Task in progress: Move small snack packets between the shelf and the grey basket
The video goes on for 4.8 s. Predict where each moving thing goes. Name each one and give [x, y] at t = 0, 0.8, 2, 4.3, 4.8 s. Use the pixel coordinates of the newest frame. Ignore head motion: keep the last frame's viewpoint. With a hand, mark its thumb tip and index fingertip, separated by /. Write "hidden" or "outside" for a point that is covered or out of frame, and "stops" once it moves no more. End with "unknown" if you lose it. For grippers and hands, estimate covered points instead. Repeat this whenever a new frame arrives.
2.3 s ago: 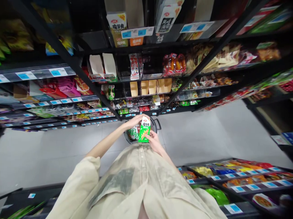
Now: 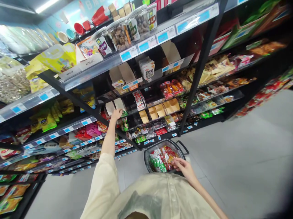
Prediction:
left hand: [121, 111]/[122, 110] [145, 197]/[148, 195] [153, 195]/[155, 193] [162, 162]/[166, 161] [156, 149]/[157, 151]
right hand: [174, 160]/[173, 160] [158, 169]/[159, 170] [184, 201]/[188, 185] [172, 164]/[168, 158] [159, 153]/[154, 149]

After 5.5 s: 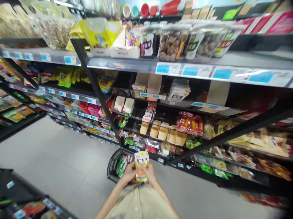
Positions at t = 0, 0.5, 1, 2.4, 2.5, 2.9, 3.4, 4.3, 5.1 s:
yellow and white snack packet: [139, 164] [132, 164] [120, 164] [133, 161] [133, 161] [129, 87] [135, 84] [139, 90] [139, 92]
yellow and white snack packet: [143, 166] [144, 163] [148, 165] [143, 166] [143, 166] [147, 169] [150, 170] [153, 170] [154, 171]
left hand: [143, 169]/[142, 162] [134, 166]/[132, 162] [123, 162]/[123, 159] [131, 155]/[138, 156] [130, 153]/[137, 154] [123, 89]/[132, 86] [129, 81]/[138, 81] [134, 85]/[143, 84] [139, 90]/[146, 88]
right hand: [139, 162]/[139, 163] [142, 161]/[140, 163] [145, 162]/[144, 164] [139, 168]/[141, 172] [139, 168]/[142, 172] [144, 168]/[145, 171] [146, 169]/[147, 170] [150, 169]/[150, 170] [151, 169]/[151, 172]

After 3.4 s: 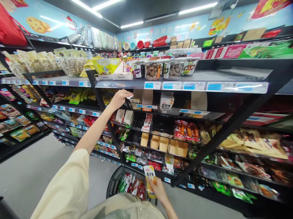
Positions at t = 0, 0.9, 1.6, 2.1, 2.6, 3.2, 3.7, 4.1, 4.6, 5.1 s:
yellow and white snack packet: [131, 98] [136, 103] [135, 104] [136, 103] [136, 103] [136, 103] [136, 103] [136, 103] hidden hidden
yellow and white snack packet: [151, 181] [154, 181] [155, 182] [153, 174] [151, 174] [152, 173] [153, 131] [138, 95] [135, 96] [135, 100]
left hand: [127, 96]/[134, 96] [131, 99]/[139, 99] [135, 103]/[141, 101] [150, 131]/[160, 124] [150, 157]/[155, 162] [156, 159]/[153, 164] [152, 129]/[154, 132] [130, 95]/[133, 95] [127, 93]/[132, 90] [129, 96]/[135, 93]
right hand: [146, 179]/[148, 183] [150, 178]/[150, 182] [150, 180]/[151, 185] [150, 174]/[152, 174] [151, 179]/[150, 171] [154, 182]/[153, 178] [155, 177]/[150, 176] [154, 176]/[149, 175] stops

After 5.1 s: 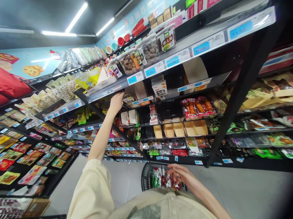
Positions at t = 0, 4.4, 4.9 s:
left hand: [121, 99]/[126, 93] outside [150, 218]/outside
right hand: [172, 167]/[168, 167] [153, 176]/[154, 171] [151, 179]/[152, 180]

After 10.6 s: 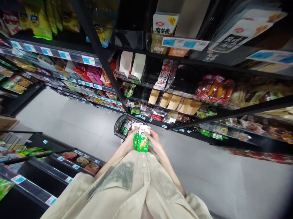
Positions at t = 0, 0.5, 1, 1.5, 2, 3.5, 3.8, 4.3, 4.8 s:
green and white snack packet: [137, 136] [140, 138] [138, 127] [138, 125] [137, 126] [135, 78] stops
green and white snack packet: [141, 139] [147, 138] [154, 135] [148, 142] [148, 143] [155, 146] [156, 142] [144, 136] [127, 126]
green and white snack packet: [144, 139] [150, 137] [156, 136] [149, 141] [150, 143] [159, 146] [160, 142] [152, 138] [150, 138]
left hand: [139, 127]/[141, 127] [142, 135]/[142, 135] [139, 126]/[139, 125] [140, 125]/[139, 123] [137, 126]/[137, 124] [135, 73]/[137, 75] [134, 74]/[139, 69] [147, 136]/[146, 132] [129, 125]/[128, 124]
right hand: [144, 133]/[143, 131] [151, 132]/[151, 130] [155, 131]/[153, 131] [147, 137]/[146, 134] [147, 140]/[145, 136] [156, 141]/[155, 139] [159, 137]/[157, 135] [152, 134]/[151, 132] [148, 135]/[149, 134]

